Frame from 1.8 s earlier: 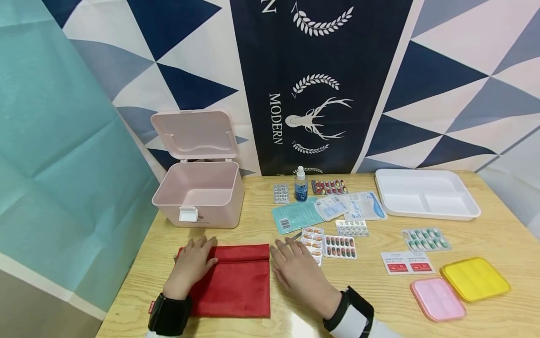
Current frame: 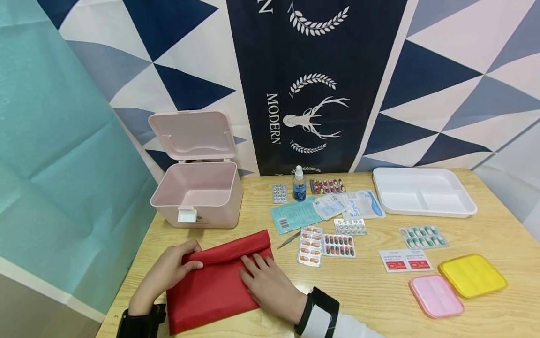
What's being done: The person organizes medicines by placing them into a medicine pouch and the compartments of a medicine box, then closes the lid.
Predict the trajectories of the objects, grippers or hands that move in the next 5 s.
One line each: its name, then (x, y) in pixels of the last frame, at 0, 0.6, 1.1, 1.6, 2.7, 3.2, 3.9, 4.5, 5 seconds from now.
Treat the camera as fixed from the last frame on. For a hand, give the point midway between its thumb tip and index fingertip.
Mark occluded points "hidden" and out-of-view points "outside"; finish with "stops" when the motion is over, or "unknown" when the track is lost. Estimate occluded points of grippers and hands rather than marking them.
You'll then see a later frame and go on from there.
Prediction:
red zippered pouch: (219, 282) (222, 266) (222, 253) (224, 247) (231, 251) stops
left hand: (210, 263) (208, 262) (207, 252) (210, 249) (210, 246) (206, 244) (201, 254) (195, 254) (201, 259)
right hand: (251, 278) (239, 274) (237, 262) (237, 256) (247, 256) (253, 266) (257, 269) (261, 270) (264, 251)

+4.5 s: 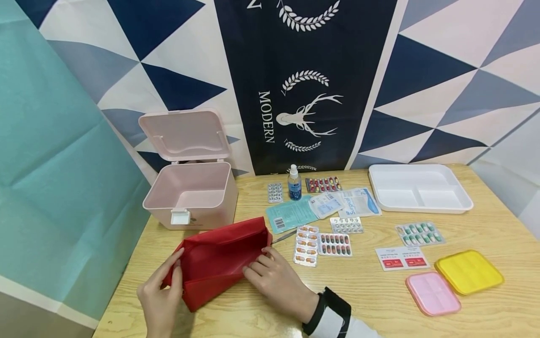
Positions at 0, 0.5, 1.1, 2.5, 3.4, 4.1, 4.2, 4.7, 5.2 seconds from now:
red zippered pouch: (222, 261) (223, 256) (222, 252) stops
blister pack of orange capsules: (306, 246) (306, 246) (306, 246) (298, 249) (291, 252) (280, 236) (275, 234) (234, 239) (233, 252)
left hand: (188, 258) (194, 262) (199, 262) (202, 264) (202, 264) (203, 261) (202, 261) (202, 259) (203, 249)
right hand: (255, 272) (258, 253) (272, 237) (310, 253) (305, 251) (300, 232) (293, 228) (254, 230) (250, 242)

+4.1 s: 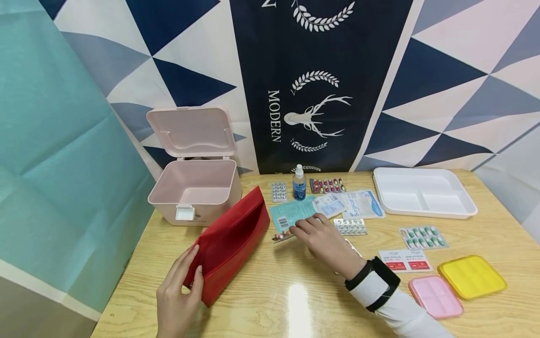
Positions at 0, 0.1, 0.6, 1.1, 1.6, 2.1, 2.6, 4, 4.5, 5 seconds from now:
blister pack of orange capsules: (286, 235) (282, 233) (243, 237) (239, 251) hidden hidden hidden (253, 252) stops
left hand: (209, 258) (208, 257) (208, 256) (209, 245) (217, 234) stops
right hand: (305, 232) (299, 228) (260, 228) (256, 240) (259, 246) (261, 244) (261, 241) (293, 239) (293, 243) (296, 233)

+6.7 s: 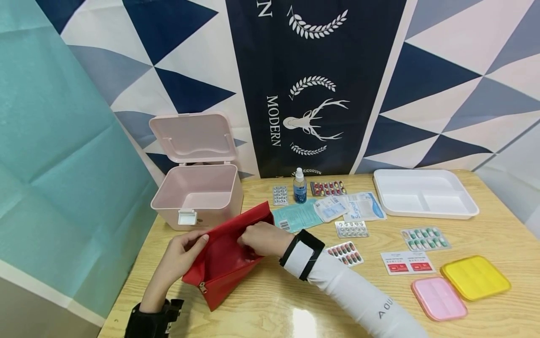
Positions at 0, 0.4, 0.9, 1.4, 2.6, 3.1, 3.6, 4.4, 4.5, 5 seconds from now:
blister pack of red and dark green capsules: (345, 254) (345, 254) (345, 254) (345, 254) (336, 255) (326, 249) (294, 236) (251, 255) (249, 255) (250, 259)
right hand: (256, 250) (257, 249) (278, 231) (326, 238) (348, 256) (336, 247) (306, 234) (257, 248) (256, 249) (256, 253)

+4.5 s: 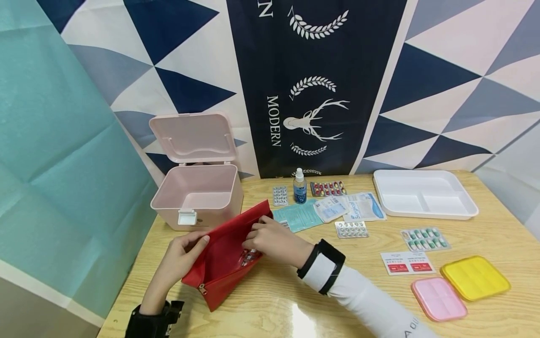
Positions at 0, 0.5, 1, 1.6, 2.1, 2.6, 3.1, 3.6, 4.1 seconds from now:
small white and blue sachet: (330, 208) (330, 208) (330, 208) (330, 208) (330, 208) (325, 209) (323, 205) (303, 211) (269, 233)
right hand: (256, 249) (256, 253) (259, 250) (285, 229) (329, 217) (332, 214) (338, 206) (320, 211) (285, 232)

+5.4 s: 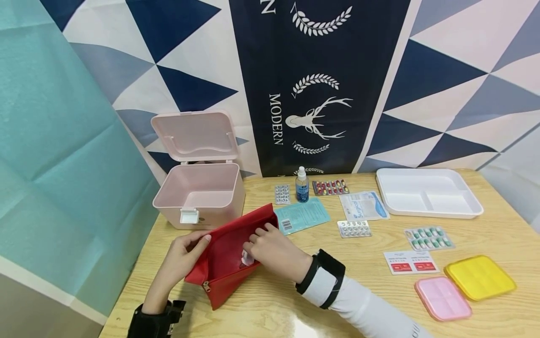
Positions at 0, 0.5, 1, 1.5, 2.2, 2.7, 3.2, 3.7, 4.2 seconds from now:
silver blister pack of small white tablets: (354, 229) (354, 229) (347, 228) (344, 228) (341, 227) (338, 228) (328, 226) (298, 227) (263, 236)
right hand: (260, 252) (289, 231) (340, 228) (359, 231) (358, 230) (357, 229) (347, 227) (317, 227) (282, 236)

